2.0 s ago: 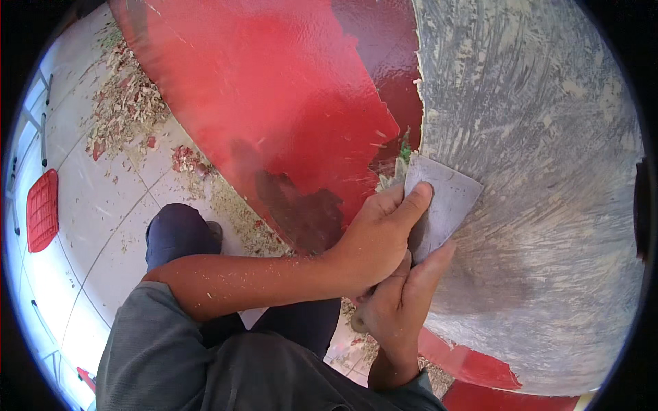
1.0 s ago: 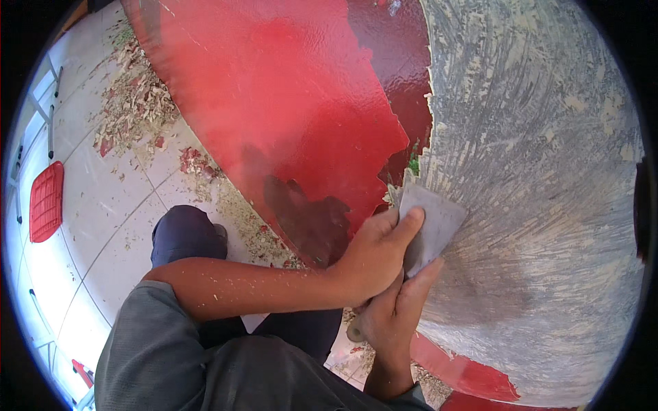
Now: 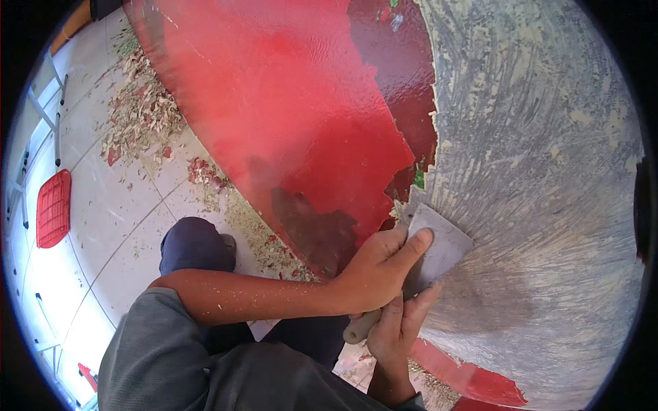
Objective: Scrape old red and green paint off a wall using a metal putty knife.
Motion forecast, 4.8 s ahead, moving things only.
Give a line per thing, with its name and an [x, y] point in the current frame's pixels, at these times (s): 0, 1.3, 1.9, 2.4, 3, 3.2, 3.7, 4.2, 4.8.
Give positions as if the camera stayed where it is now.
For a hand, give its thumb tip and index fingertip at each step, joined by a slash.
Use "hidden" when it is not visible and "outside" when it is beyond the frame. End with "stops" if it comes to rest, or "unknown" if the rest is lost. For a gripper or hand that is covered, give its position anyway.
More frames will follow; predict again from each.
metal putty knife: [425, 265] [429, 237] [429, 242] [417, 248] [432, 228] [433, 223] [440, 226] [439, 241] [440, 230]
left hand: [421, 231]/[430, 248] [420, 208]/[433, 234] [421, 196]/[431, 226] [410, 208]/[417, 240] [427, 198]/[437, 214] [427, 195]/[437, 210] [432, 198]/[449, 213] [438, 211]/[451, 227] [436, 196]/[452, 213]
right hand: [392, 285]/[404, 267] [395, 281]/[425, 256] [388, 278]/[416, 253] [385, 271]/[401, 252] [420, 251]/[429, 225] [422, 254]/[430, 225] [419, 264]/[431, 243] [419, 273]/[437, 252] [415, 261]/[430, 242]

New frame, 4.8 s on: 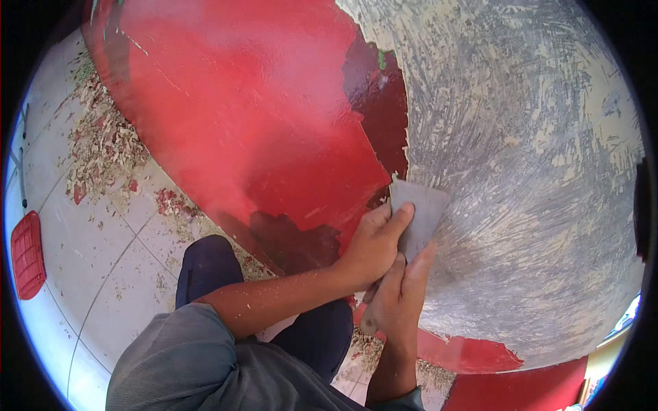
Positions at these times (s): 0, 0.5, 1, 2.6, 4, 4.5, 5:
metal putty knife: [414, 230] [406, 209] [401, 183] [425, 246] [431, 225] [432, 220] [411, 220]
left hand: [409, 205]/[421, 216] [401, 188]/[414, 201] [392, 162]/[407, 180] [418, 220]/[423, 237] [420, 202]/[430, 216] [418, 187]/[426, 203] [405, 195]/[411, 217]
right hand: [400, 257]/[406, 241] [388, 246]/[396, 226] [386, 220]/[404, 199] [411, 268]/[415, 255] [417, 253]/[431, 233] [415, 238]/[429, 218] [400, 244]/[413, 228]

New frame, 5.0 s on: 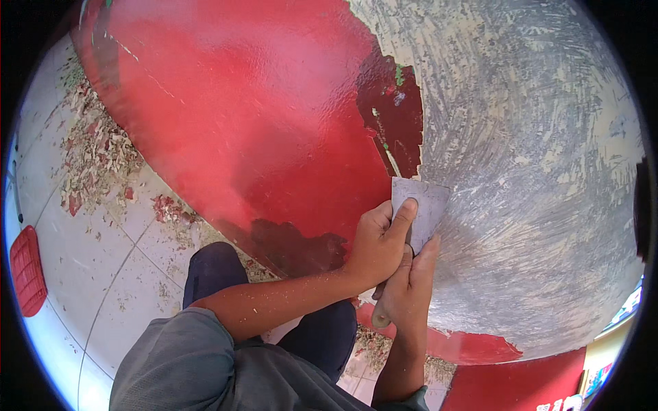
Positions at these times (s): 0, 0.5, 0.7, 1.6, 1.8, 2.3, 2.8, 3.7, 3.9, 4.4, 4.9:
metal putty knife: [417, 226] [426, 225] [428, 244] [432, 209] [427, 233] [400, 293] [299, 299] [257, 317] [252, 324] [266, 317] [410, 309]
left hand: [413, 203]/[418, 223] [417, 202]/[427, 217] [420, 211]/[430, 226] [418, 194]/[429, 209] [422, 207]/[428, 223] [401, 246]/[395, 221] [267, 62]/[234, 29] [301, 278]/[332, 257] [317, 247]/[340, 227] [364, 232]/[364, 184] [382, 227]/[391, 220]
right hand: [408, 250]/[419, 232] [414, 254]/[421, 238] [413, 266]/[421, 249] [410, 248]/[427, 230] [410, 254]/[424, 237] [399, 296]/[416, 274] [296, 297]/[294, 297] [256, 316]/[251, 306] [249, 329]/[243, 313] [263, 321]/[261, 304] [385, 323]/[401, 301]

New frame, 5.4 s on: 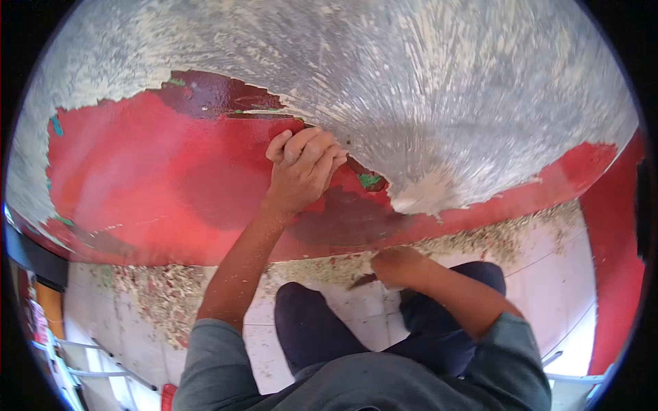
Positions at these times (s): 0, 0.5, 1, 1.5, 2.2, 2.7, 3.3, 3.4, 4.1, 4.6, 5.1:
metal putty knife: [370, 278] [371, 265] [400, 238] [421, 191] [378, 236] [411, 243] [410, 245] [415, 263] [413, 246] [417, 263] [412, 245]
left hand: [342, 155]/[336, 153] [335, 190]/[325, 198] [363, 274]/[357, 275] [369, 279]/[365, 279] [363, 265]/[361, 264] [367, 198]/[379, 199] [385, 203]/[382, 209] [403, 212]/[400, 218] [372, 196]/[373, 197] [406, 208]/[403, 216] [377, 191]/[383, 189]
right hand: [382, 266]/[373, 261] [393, 262]/[385, 261] [414, 246]/[401, 240] [430, 190]/[425, 183] [400, 231]/[391, 228] [432, 238]/[425, 236] [430, 242]/[421, 241] [431, 241]/[421, 239] [434, 242]/[430, 242] [425, 243]/[420, 239] [430, 241]/[424, 242]

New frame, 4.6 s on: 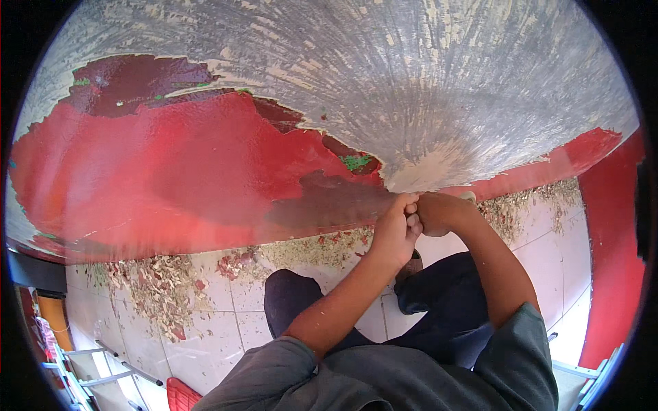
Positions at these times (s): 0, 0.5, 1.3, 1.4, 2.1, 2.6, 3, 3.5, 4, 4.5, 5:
metal putty knife: [414, 250] [408, 229] [405, 230] [407, 231] [407, 235] [406, 238] [402, 238] [405, 235] [465, 227] [390, 207] [386, 212]
left hand: [402, 190]/[398, 200] [367, 171]/[373, 168] [377, 173]/[374, 180] [378, 174]/[376, 181] [375, 170]/[376, 172] [347, 203]/[351, 214] [365, 172]/[374, 176] [333, 202]/[333, 212] [362, 211]/[354, 206] [367, 188]/[349, 169] [343, 189]/[319, 173]
right hand: [423, 228]/[417, 222] [429, 225]/[422, 225] [426, 227]/[421, 226] [428, 228]/[423, 225] [427, 232]/[424, 231] [429, 234]/[425, 233] [423, 233]/[419, 232] [422, 231]/[416, 228] [463, 235]/[453, 210] [383, 222]/[398, 203] [382, 218]/[398, 198]

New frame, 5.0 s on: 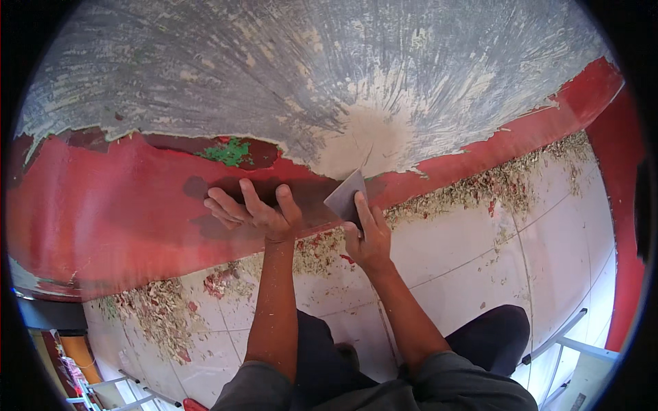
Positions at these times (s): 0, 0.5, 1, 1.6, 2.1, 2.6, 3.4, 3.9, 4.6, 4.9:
metal putty knife: [351, 203] [395, 194] [402, 192] [414, 183] [417, 187] [417, 166] [477, 114] [421, 146] [456, 130] [430, 143]
left hand: [280, 185]/[238, 172] [290, 186]/[249, 175] [392, 188]/[398, 200] [402, 170]/[401, 189] [405, 174]/[408, 187] [404, 154]/[405, 174] [350, 182]/[324, 171] [269, 167]/[226, 153] [268, 171]/[230, 152] [263, 171]/[225, 154]
right hand: [349, 212]/[363, 183] [385, 204]/[406, 181] [401, 198]/[404, 192] [410, 191]/[412, 185] [412, 188]/[414, 188] [411, 177]/[413, 173] [464, 124]/[480, 122] [416, 142]/[438, 134] [443, 132]/[451, 124] [428, 143]/[448, 137]

